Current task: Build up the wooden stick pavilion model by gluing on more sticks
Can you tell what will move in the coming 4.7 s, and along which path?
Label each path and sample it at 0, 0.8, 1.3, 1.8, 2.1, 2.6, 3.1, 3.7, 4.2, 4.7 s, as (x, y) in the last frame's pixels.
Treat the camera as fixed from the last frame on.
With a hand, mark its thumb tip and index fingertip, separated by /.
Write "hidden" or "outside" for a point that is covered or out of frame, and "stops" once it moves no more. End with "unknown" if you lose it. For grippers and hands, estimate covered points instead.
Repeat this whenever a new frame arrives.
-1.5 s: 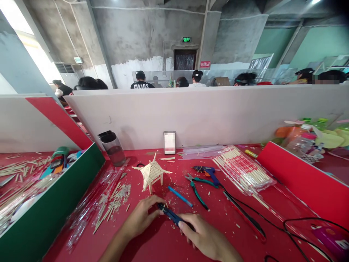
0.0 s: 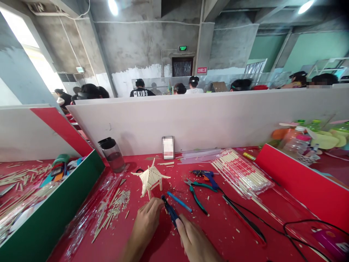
dark blue cutter: (171, 211) (165, 223) (159, 234) (150, 238) (151, 237) (150, 236) (170, 213) (182, 193) (180, 182) (177, 193)
light blue pen-shaped tool: (179, 202) (179, 202) (179, 202) (179, 202) (179, 202) (179, 202) (179, 202) (179, 202) (179, 202) (171, 197)
left hand: (159, 205)/(165, 208) (158, 204)/(164, 205) (154, 204)/(161, 206) (155, 203)/(161, 205) (155, 203)/(161, 204) (156, 202)/(162, 204) (154, 201)/(157, 204) (156, 203)/(157, 205) (157, 204)/(159, 208) (157, 204)/(159, 209)

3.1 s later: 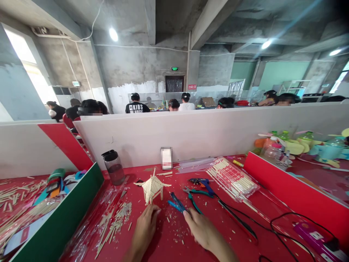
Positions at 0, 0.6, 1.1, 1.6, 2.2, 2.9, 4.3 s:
dark blue cutter: (179, 205) (185, 195) (182, 186) (183, 194) stops
light blue pen-shaped tool: (175, 206) (175, 206) (175, 206) (173, 205) (171, 194) (171, 198) (169, 209)
left hand: (157, 210)/(160, 213) (159, 211)/(160, 214) (160, 212)/(162, 216) (160, 212)/(162, 218) (160, 218)/(161, 225) (159, 218)/(161, 224) (147, 209)/(149, 212)
right hand: (186, 210)/(185, 220) (186, 199)/(188, 188) (183, 190)/(185, 182) (181, 208)/(173, 204) (178, 197)/(173, 191) (178, 201)/(173, 197) (174, 214)/(170, 210)

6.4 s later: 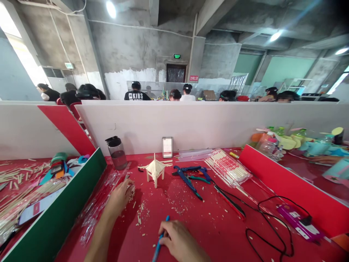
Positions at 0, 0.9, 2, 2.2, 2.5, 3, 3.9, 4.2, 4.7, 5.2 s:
light blue pen-shaped tool: (160, 241) (130, 202) (171, 206) (148, 206) (133, 207) (188, 208) (188, 211) (178, 211) (136, 209) (162, 202)
left hand: (132, 186)/(133, 186) (119, 185)/(121, 184) (133, 187)/(133, 187) (131, 186)/(132, 186) (129, 186)/(130, 186) (133, 187)/(134, 188) (132, 187)/(134, 187) (133, 189)/(134, 188) (132, 187)/(133, 187) (130, 186)/(130, 186)
right hand: (162, 241)/(160, 237) (136, 200)/(136, 199) (173, 199)/(173, 204) (152, 199)/(150, 203) (136, 200)/(135, 203) (193, 200)/(190, 207) (189, 205)/(185, 209) (179, 205)/(179, 210) (140, 200)/(139, 206) (166, 194)/(164, 199)

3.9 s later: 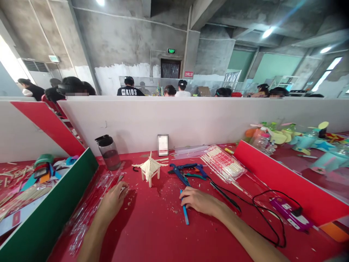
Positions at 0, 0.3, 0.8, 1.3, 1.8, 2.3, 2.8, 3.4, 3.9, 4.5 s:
light blue pen-shaped tool: (184, 210) (175, 211) (130, 212) (158, 203) (144, 205) (134, 208) (179, 200) (174, 182) stops
left hand: (126, 188)/(127, 189) (126, 190)/(128, 189) (126, 188)/(127, 189) (123, 188)/(124, 188) (125, 188)/(126, 188) (127, 190)/(129, 190) (139, 192)/(140, 194) (151, 193)/(151, 199) (156, 167)/(155, 170) (148, 169)/(151, 173)
right hand: (185, 204)/(182, 208) (175, 205)/(176, 210) (135, 202)/(133, 208) (162, 194)/(160, 199) (148, 198)/(147, 201) (140, 200)/(137, 202) (178, 197)/(176, 201) (153, 194)/(151, 192) (155, 170)/(154, 170) (155, 171)/(155, 174)

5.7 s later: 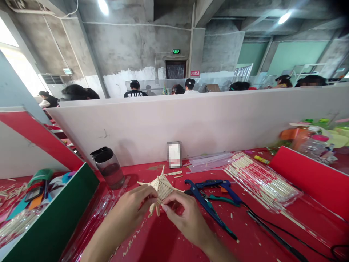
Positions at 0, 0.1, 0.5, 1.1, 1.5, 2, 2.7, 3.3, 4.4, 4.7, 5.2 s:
left hand: (154, 197)/(156, 203) (148, 195)/(148, 201) (155, 205)/(150, 207) (157, 206)/(153, 206) (158, 206)/(153, 207) (159, 205)/(153, 207) stops
right hand: (164, 206)/(162, 210) (163, 208)/(162, 212) (159, 211)/(156, 213) (160, 208)/(159, 212) (159, 208)/(160, 211) (160, 209)/(162, 209) (159, 206)/(166, 203) stops

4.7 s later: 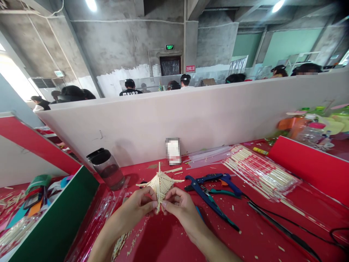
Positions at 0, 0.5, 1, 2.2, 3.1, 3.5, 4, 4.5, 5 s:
left hand: (164, 201)/(157, 206) (162, 203)/(156, 206) (162, 202)/(157, 205) (163, 201)/(156, 202) (164, 202)/(157, 203) (157, 199)/(156, 204) (147, 206)/(154, 200) (143, 201)/(147, 204) (131, 202)/(142, 199)
right hand: (160, 201)/(168, 201) (160, 201)/(167, 201) (161, 203)/(169, 201) (163, 203)/(172, 201) (163, 203)/(173, 202) (167, 200)/(172, 197) (166, 208)/(162, 189) (183, 199)/(176, 201) (171, 190)/(171, 190)

